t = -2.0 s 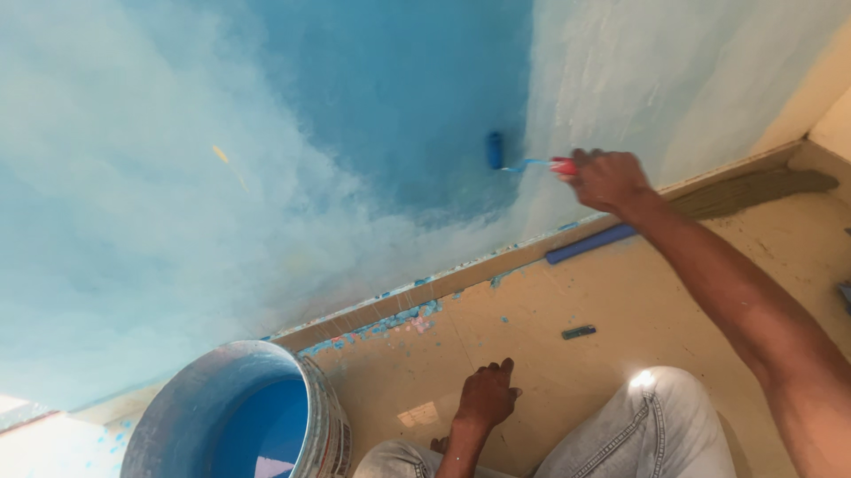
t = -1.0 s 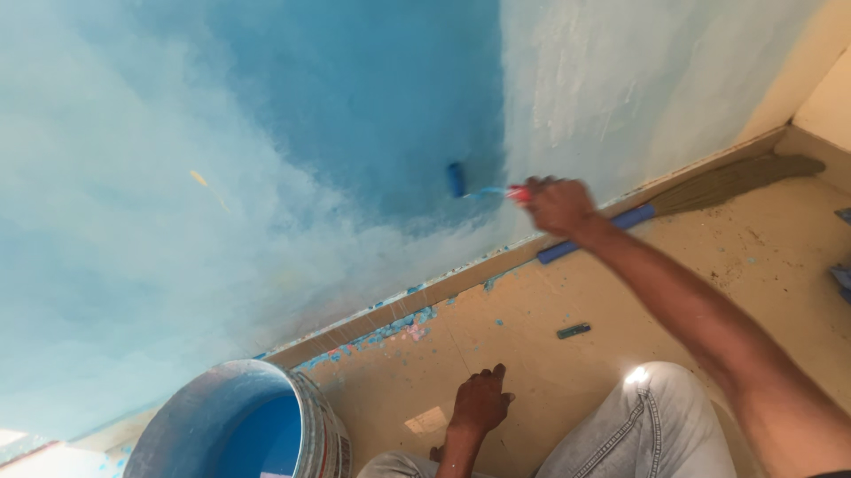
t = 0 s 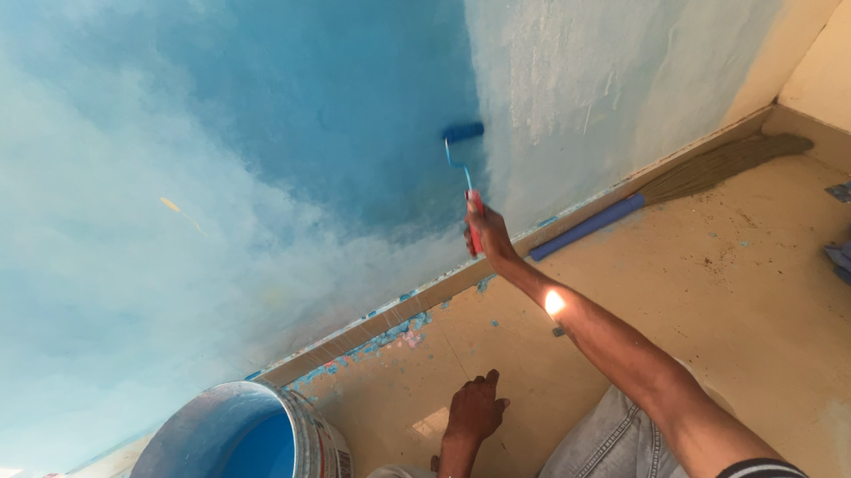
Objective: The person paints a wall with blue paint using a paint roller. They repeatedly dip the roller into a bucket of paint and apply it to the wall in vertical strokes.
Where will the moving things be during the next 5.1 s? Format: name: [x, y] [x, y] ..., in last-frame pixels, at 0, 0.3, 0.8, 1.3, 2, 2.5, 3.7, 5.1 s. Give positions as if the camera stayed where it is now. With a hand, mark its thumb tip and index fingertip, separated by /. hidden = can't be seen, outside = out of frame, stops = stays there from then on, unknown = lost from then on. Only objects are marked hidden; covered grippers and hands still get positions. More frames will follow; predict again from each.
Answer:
small blue paint roller with red handle: [465, 169] [463, 201] [468, 161] [463, 132] [464, 148] [466, 127] [459, 93] [438, 7]
right hand: [471, 204]/[468, 222] [468, 228]/[472, 246] [473, 190]/[476, 211] [474, 169]/[477, 190] [471, 180]/[473, 204] [473, 163]/[476, 188] [470, 129]/[475, 154] [452, 63]/[459, 95]

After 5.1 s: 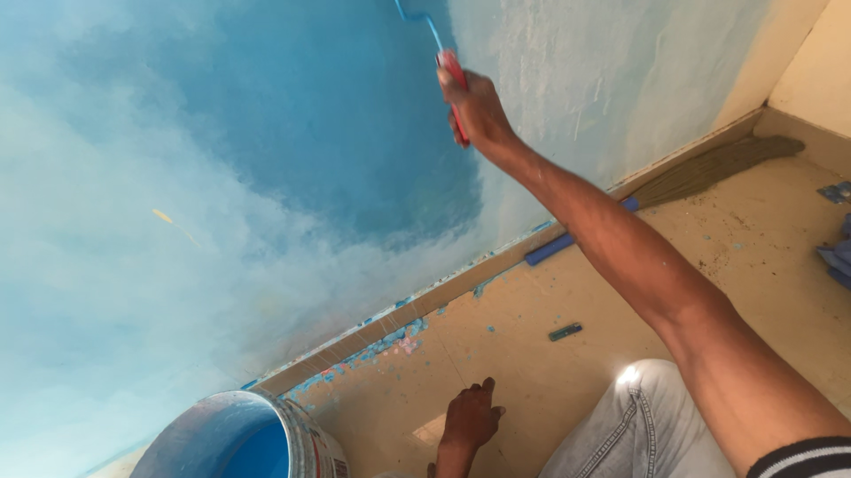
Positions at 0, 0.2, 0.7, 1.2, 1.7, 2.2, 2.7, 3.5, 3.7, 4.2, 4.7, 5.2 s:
small blue paint roller with red handle: [428, 17] [433, 38] [438, 56] [440, 74] [432, 47] [461, 163] [418, 116] [414, 106] [426, 120] [429, 129] [436, 76] [423, 102]
right hand: [443, 72]/[450, 103] [446, 84]/[450, 117] [448, 95]/[454, 127] [448, 115]/[454, 141] [442, 88]/[448, 121] [471, 196]/[471, 212] [444, 154]/[450, 148] [438, 147]/[449, 153] [440, 156]/[448, 165] [441, 168]/[441, 184] [428, 125]/[417, 150] [431, 148]/[432, 158]

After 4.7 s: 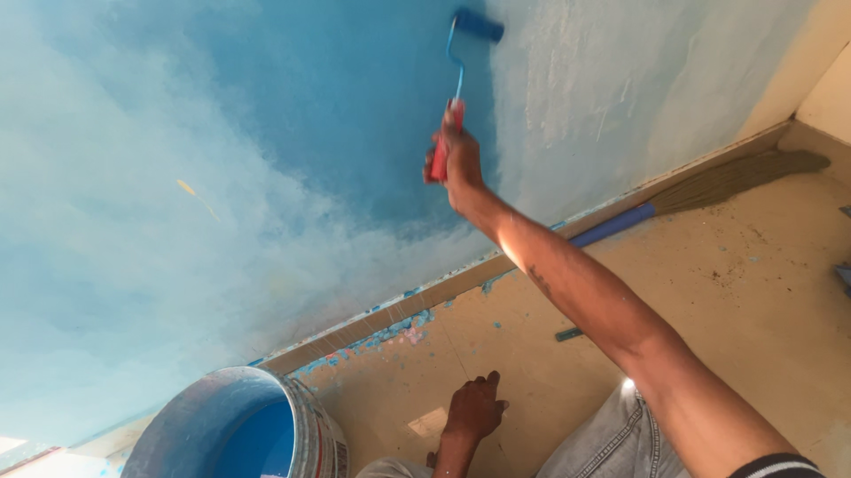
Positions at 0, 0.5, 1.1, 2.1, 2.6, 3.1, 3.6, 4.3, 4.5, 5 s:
small blue paint roller with red handle: [461, 66] [446, 92] [468, 122] [415, 139] [422, 141] [507, 145] [420, 160] [407, 110] [428, 183] [420, 60]
right hand: [450, 116]/[436, 141] [451, 139]/[450, 149] [506, 145]/[525, 133] [456, 161]/[472, 146] [460, 162]/[476, 149] [535, 169]/[553, 158] [454, 187]/[471, 182] [415, 157]/[417, 176] [434, 218]/[433, 227] [423, 115]/[417, 140]

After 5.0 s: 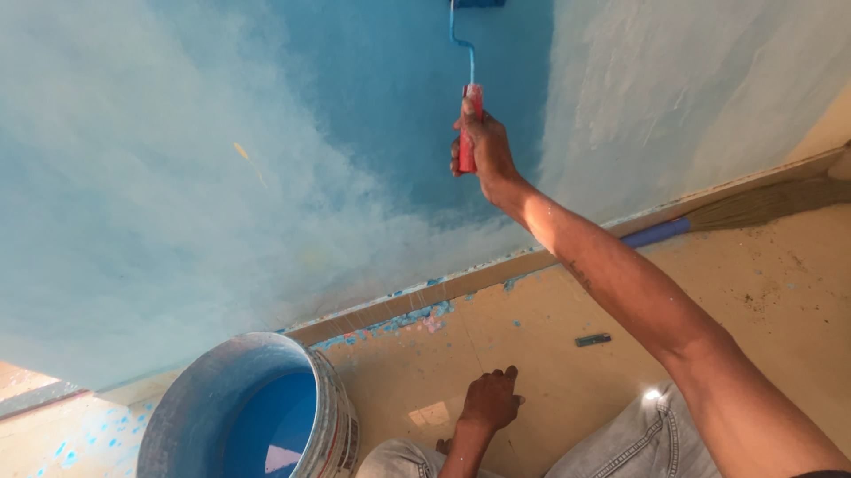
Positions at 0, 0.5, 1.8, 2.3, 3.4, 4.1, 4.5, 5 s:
small blue paint roller with red handle: [472, 48] [467, 154] [490, 73] [488, 64] [483, 304] [439, 311] [425, 299] [403, 226]
left hand: [522, 401]/[510, 379] [523, 399]/[510, 376] [519, 401]/[507, 380] [518, 400]/[506, 376] [491, 359]/[496, 355] [462, 366]/[462, 359] [450, 356]/[449, 346] [430, 290]/[431, 282]
right hand: [468, 104]/[458, 129] [470, 194]/[470, 209] [480, 122]/[473, 147] [489, 121]/[489, 145] [491, 345]/[504, 323] outside outside outside

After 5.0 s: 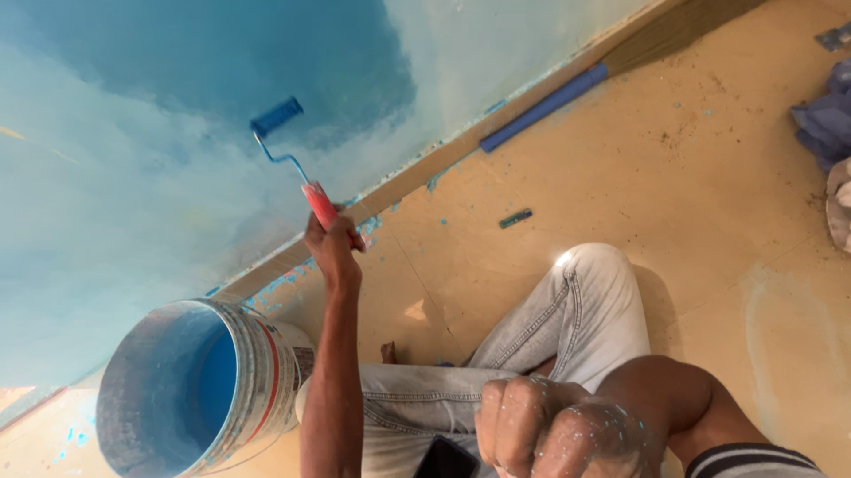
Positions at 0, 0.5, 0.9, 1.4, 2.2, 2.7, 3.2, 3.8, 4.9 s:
small blue paint roller with red handle: [291, 158] [256, 93] [224, 33] [264, 58] [196, 9] outside [237, 124] [186, 17] outside
left hand: [342, 217]/[342, 207] [309, 146]/[306, 148] [280, 86]/[275, 90] [312, 109]/[283, 104] [232, 93]/[192, 73] [236, 18]/outside [262, 170]/[234, 160] [257, 76]/[237, 70] [219, 49]/[179, 23]
right hand: outside [446, 358]/[444, 337] [460, 319]/[462, 306] [463, 334]/[461, 317] stops

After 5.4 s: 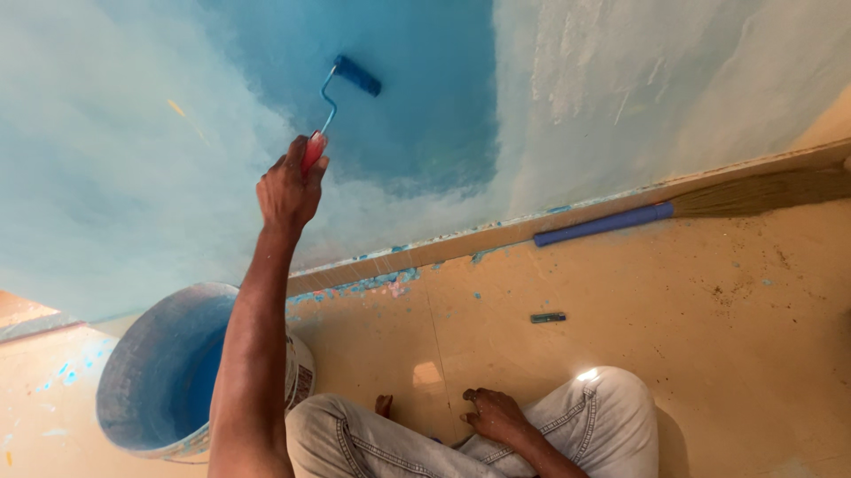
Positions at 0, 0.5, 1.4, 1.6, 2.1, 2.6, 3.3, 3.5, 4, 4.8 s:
small blue paint roller with red handle: [334, 108] [410, 48] [366, 126] [378, 123] [440, 128] [416, 46] [417, 54] [464, 133] [387, 74] [390, 150]
left hand: [327, 158]/[307, 132] [396, 111]/[373, 85] [360, 176]/[342, 155] [381, 169]/[362, 151] [464, 166]/[445, 164] [461, 95]/[452, 102] [463, 96]/[453, 101] [496, 164]/[486, 167] [402, 134]/[380, 127] [402, 192]/[385, 189]

